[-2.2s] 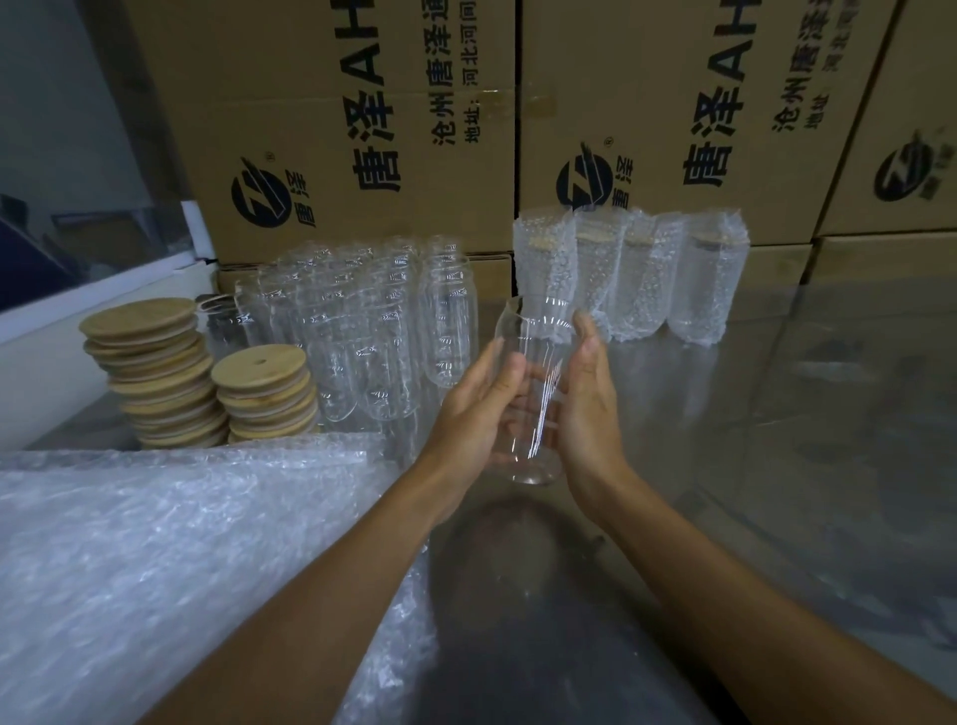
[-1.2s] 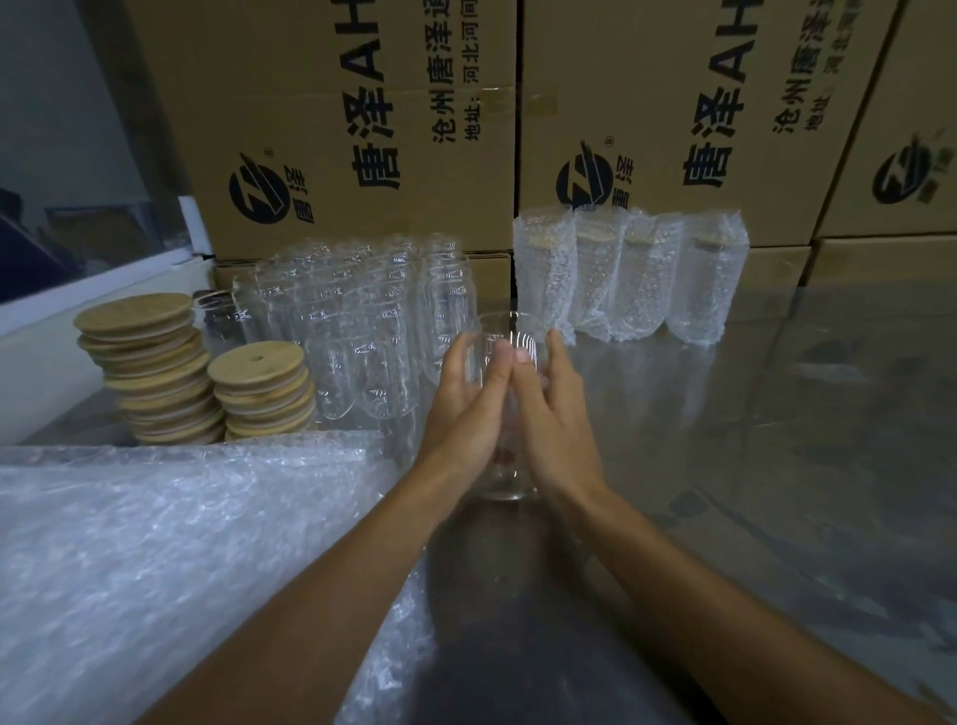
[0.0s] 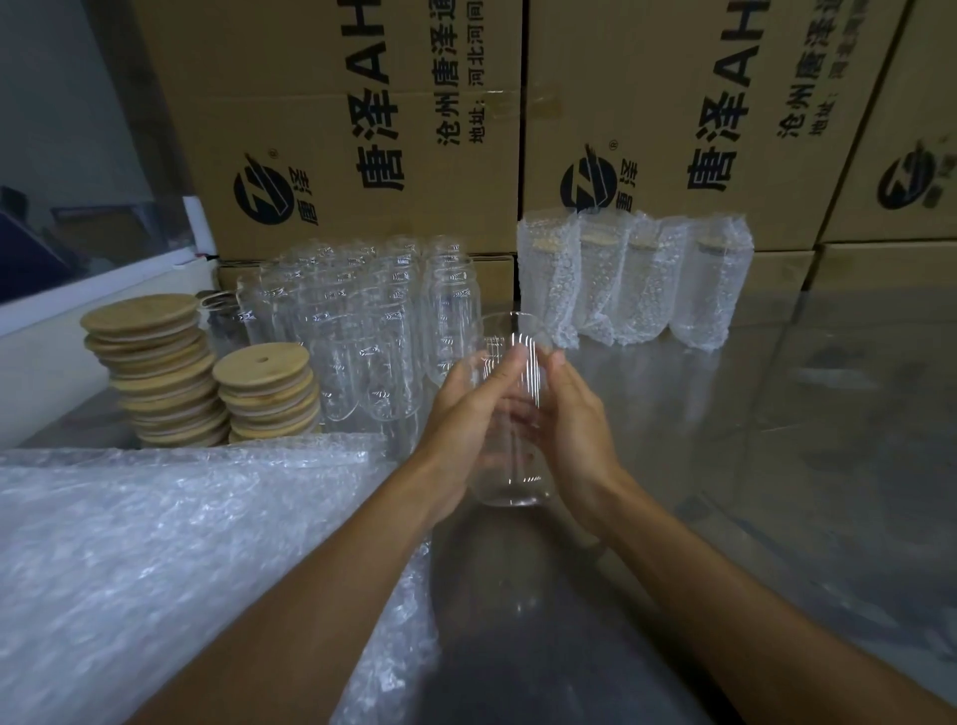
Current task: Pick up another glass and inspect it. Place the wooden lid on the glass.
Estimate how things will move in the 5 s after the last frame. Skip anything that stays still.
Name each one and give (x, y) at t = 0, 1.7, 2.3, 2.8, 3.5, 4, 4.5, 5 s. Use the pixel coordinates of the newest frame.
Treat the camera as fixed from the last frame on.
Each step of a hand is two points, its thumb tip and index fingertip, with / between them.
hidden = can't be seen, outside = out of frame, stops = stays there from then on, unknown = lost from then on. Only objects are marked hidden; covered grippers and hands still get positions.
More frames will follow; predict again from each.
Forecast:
round wooden lid: (262, 363) (243, 373) (487, 320) (503, 332) (498, 336) (510, 343) (518, 335) (514, 336)
right hand: (546, 355)/(512, 354) (217, 382)/(257, 342) (459, 336)/(458, 302) (486, 327)/(471, 312) (482, 343)/(494, 345) (482, 343)/(470, 316) (490, 332)/(484, 304) (472, 366)/(484, 312)

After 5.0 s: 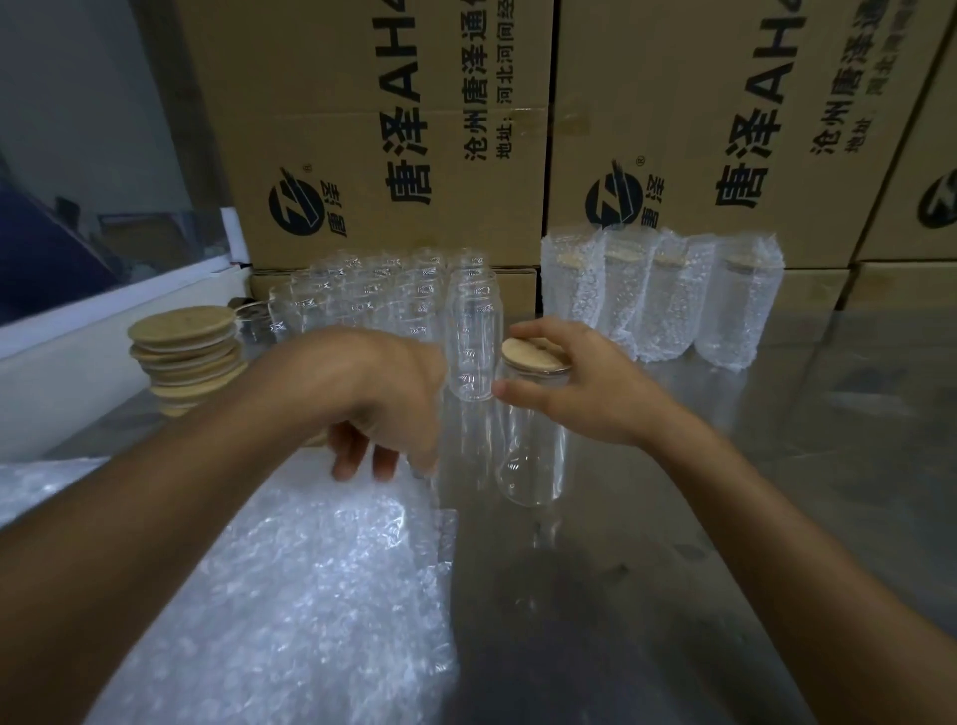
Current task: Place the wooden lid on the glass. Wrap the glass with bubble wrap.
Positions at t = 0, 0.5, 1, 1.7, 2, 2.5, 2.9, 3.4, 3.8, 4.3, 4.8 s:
clear drinking glass: (534, 426) (534, 427) (537, 425) (547, 409) (606, 381) (573, 383) (584, 375) (548, 399) (543, 422) (534, 409) (533, 397)
round wooden lid: (537, 354) (537, 353) (541, 351) (550, 338) (654, 325) (628, 348) (643, 334) (589, 359) (558, 377) (535, 341) (532, 323)
bubble wrap bag: (292, 576) (282, 589) (282, 566) (410, 366) (434, 393) (447, 403) (444, 401) (459, 413) (480, 417) (510, 428) (533, 422)
left hand: (433, 454)/(416, 418) (371, 533)/(382, 466) (391, 426)/(425, 401) (496, 347)/(515, 298) (491, 425)/(504, 357) (541, 463)/(532, 385) (517, 442)/(515, 370) (521, 465)/(514, 370) (544, 486)/(553, 409) (517, 479)/(526, 390) (527, 435)/(513, 372)
right hand: (495, 383)/(508, 329) (492, 383)/(508, 330) (511, 428)/(548, 307) (537, 470)/(540, 414) (575, 407)/(574, 393) (552, 401)/(513, 400) (545, 397)/(542, 386) (530, 462)/(524, 392) (551, 483)/(522, 410) (534, 453)/(548, 419) (548, 411)/(550, 375)

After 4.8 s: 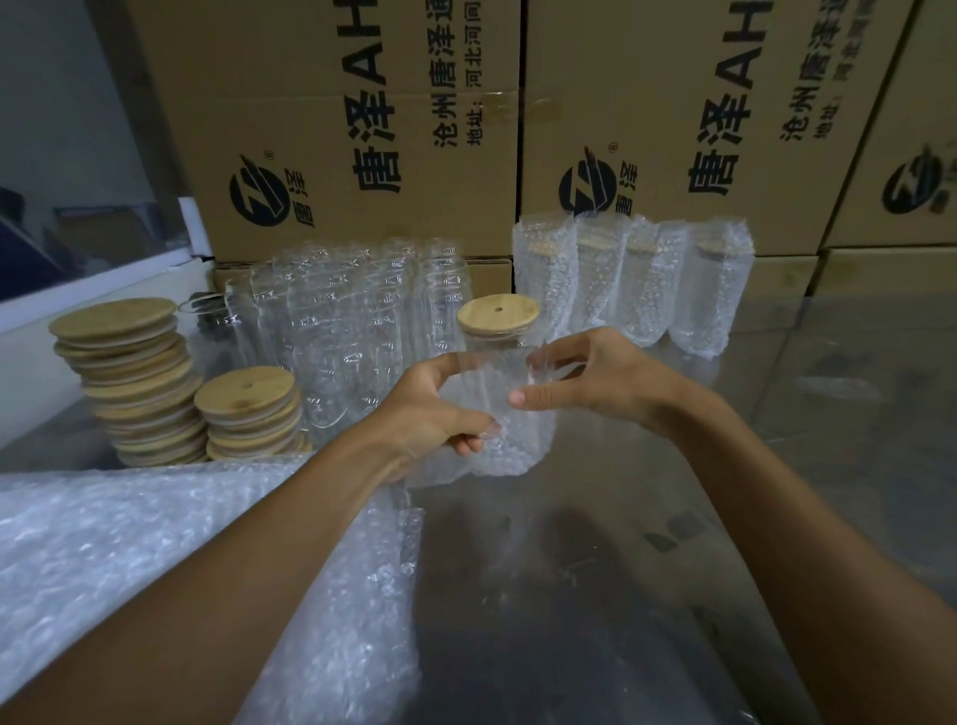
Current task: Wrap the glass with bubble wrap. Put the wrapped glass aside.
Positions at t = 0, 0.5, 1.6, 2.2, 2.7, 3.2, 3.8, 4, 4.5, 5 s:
clear drinking glass: (501, 389) (495, 401) (507, 408) (510, 416) (498, 414) (499, 412) (491, 415) (497, 415) (634, 352) (749, 311)
round wooden lid: (498, 312) (489, 322) (494, 328) (506, 332) (473, 333) (479, 325) (475, 330) (481, 329) (643, 297) (767, 268)
bubble wrap bag: (490, 414) (492, 428) (509, 411) (509, 416) (500, 412) (501, 404) (493, 404) (498, 403) (631, 343) (742, 301)
left hand: (496, 428)/(482, 364) (469, 388)/(465, 324) (532, 382)/(489, 334) (504, 349)/(493, 309) (514, 366)/(488, 326) (496, 337)/(479, 299) (498, 333)/(480, 309) (493, 333)/(481, 304) (537, 438)/(523, 402) (531, 472)/(525, 450)
right hand: (512, 402)/(519, 366) (512, 365)/(521, 344) (513, 332)/(527, 336) (509, 357)/(501, 328) (496, 338)/(500, 280) (475, 408)/(490, 337) (487, 447)/(477, 365) (503, 499)/(475, 429) (585, 408)/(625, 364) (690, 344)/(762, 344)

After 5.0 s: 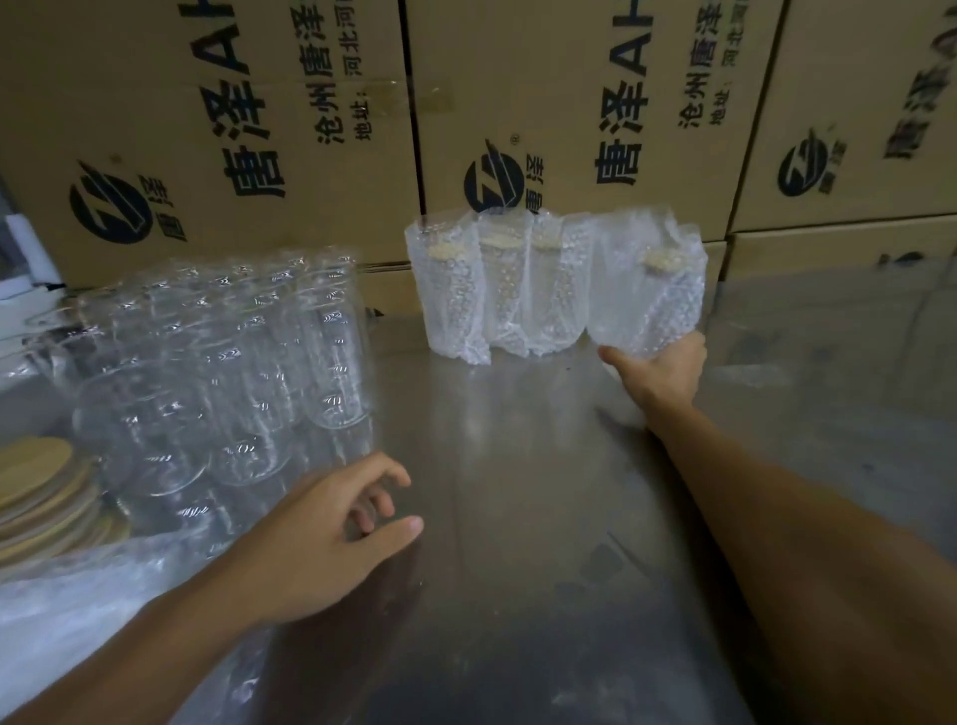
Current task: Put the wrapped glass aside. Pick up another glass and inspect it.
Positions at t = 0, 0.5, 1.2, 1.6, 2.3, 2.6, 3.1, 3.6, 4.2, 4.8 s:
clear drinking glass: (329, 356) (329, 356) (329, 356) (329, 356) (329, 356) (319, 364) (317, 411) (322, 427) (336, 422) (325, 414)
left hand: (420, 524)/(412, 497) (423, 521)/(414, 514) (424, 518)/(409, 518) (421, 546)/(390, 490) (422, 546)/(383, 492) (423, 543)/(384, 487) (393, 469)/(317, 420) (380, 467)/(325, 407) (397, 470)/(332, 365) (392, 458)/(312, 348)
right hand: (604, 344)/(675, 338) (603, 338)/(674, 332) (618, 350)/(696, 344) (547, 412)/(549, 422) (278, 365)/(305, 299) (300, 348)/(343, 350) (292, 406)/(339, 391) (279, 480)/(311, 347) (370, 324)/(361, 351) (363, 327)/(353, 337)

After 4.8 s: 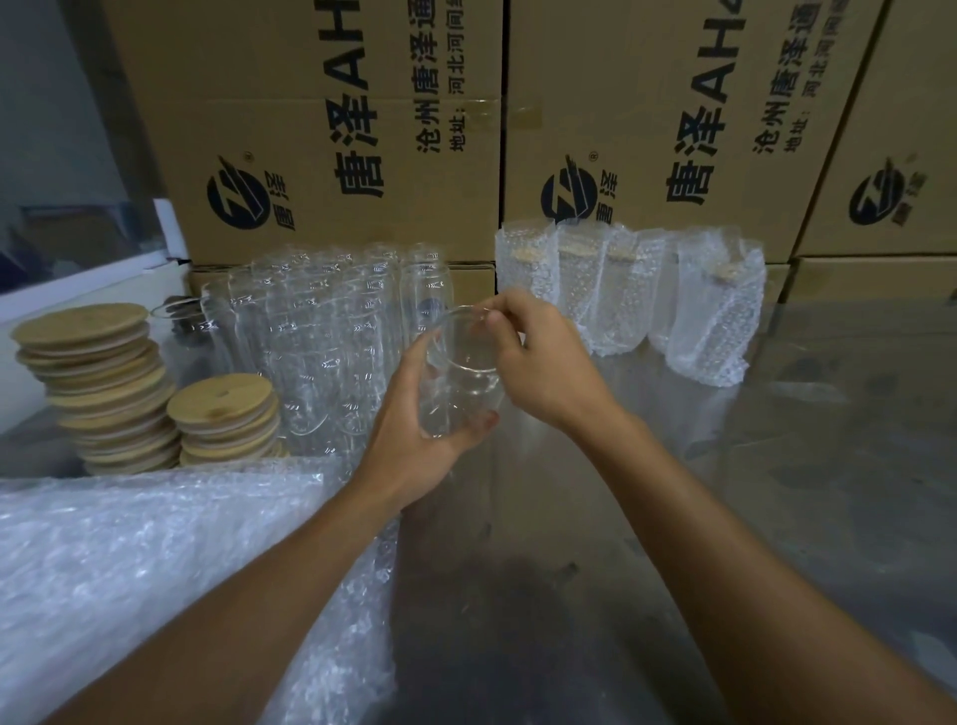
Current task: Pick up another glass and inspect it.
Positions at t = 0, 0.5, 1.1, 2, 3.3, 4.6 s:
clear drinking glass: (464, 374) (464, 380) (477, 400) (492, 338) (475, 358) (487, 364)
left hand: (506, 416)/(445, 325) (501, 424)/(449, 324) (489, 382)/(477, 345) (438, 339)/(491, 357) (451, 353)/(447, 359) (444, 349)/(465, 359)
right hand: (490, 311)/(477, 319) (445, 312)/(480, 325) (474, 291)/(463, 290) (518, 291)/(494, 331) (488, 280)/(490, 304) (472, 304)/(488, 328)

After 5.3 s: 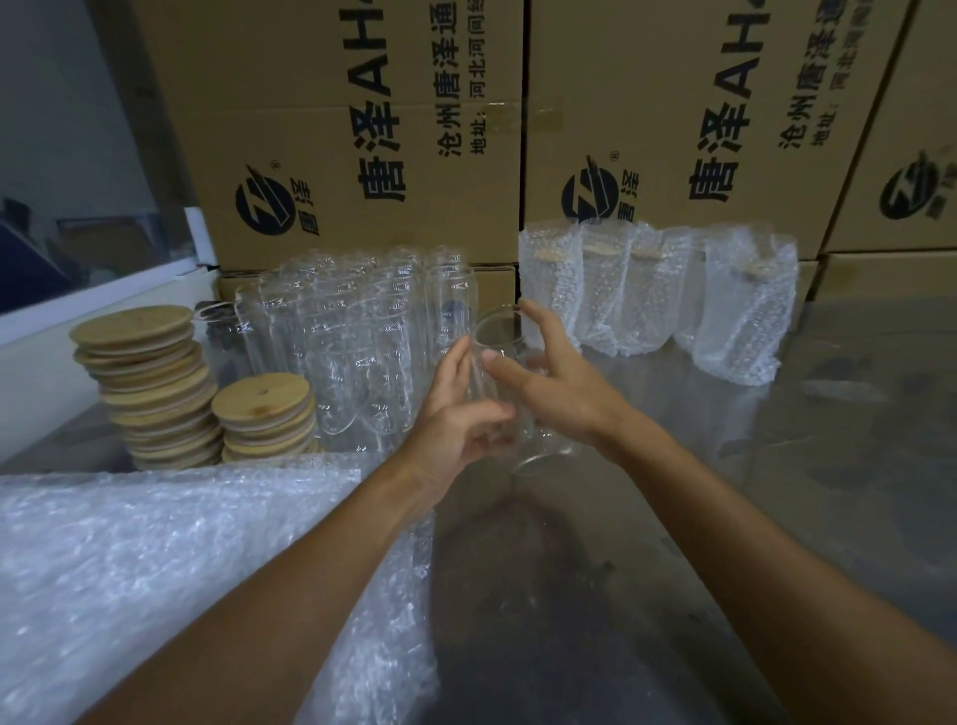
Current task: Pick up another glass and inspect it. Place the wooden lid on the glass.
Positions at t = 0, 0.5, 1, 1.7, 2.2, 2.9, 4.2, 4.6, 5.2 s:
clear drinking glass: (520, 389) (505, 376) (512, 376) (510, 378) (513, 378) (496, 391) hidden hidden (491, 409)
round wooden lid: (260, 396) (260, 396) (260, 396) (260, 396) (260, 396) (260, 396) (260, 396) (251, 401) (454, 305)
left hand: (517, 413)/(477, 328) (533, 397)/(469, 319) (524, 389)/(484, 332) (501, 367)/(487, 336) (496, 349)/(530, 356) (493, 356)/(486, 334) unknown
right hand: (480, 350)/(514, 291) (508, 314)/(526, 281) (507, 313)/(538, 289) (500, 307)/(519, 287) (542, 300)/(524, 304) (493, 320)/(507, 316) (264, 429)/(273, 384) (232, 421)/(263, 385) (424, 324)/(440, 288)

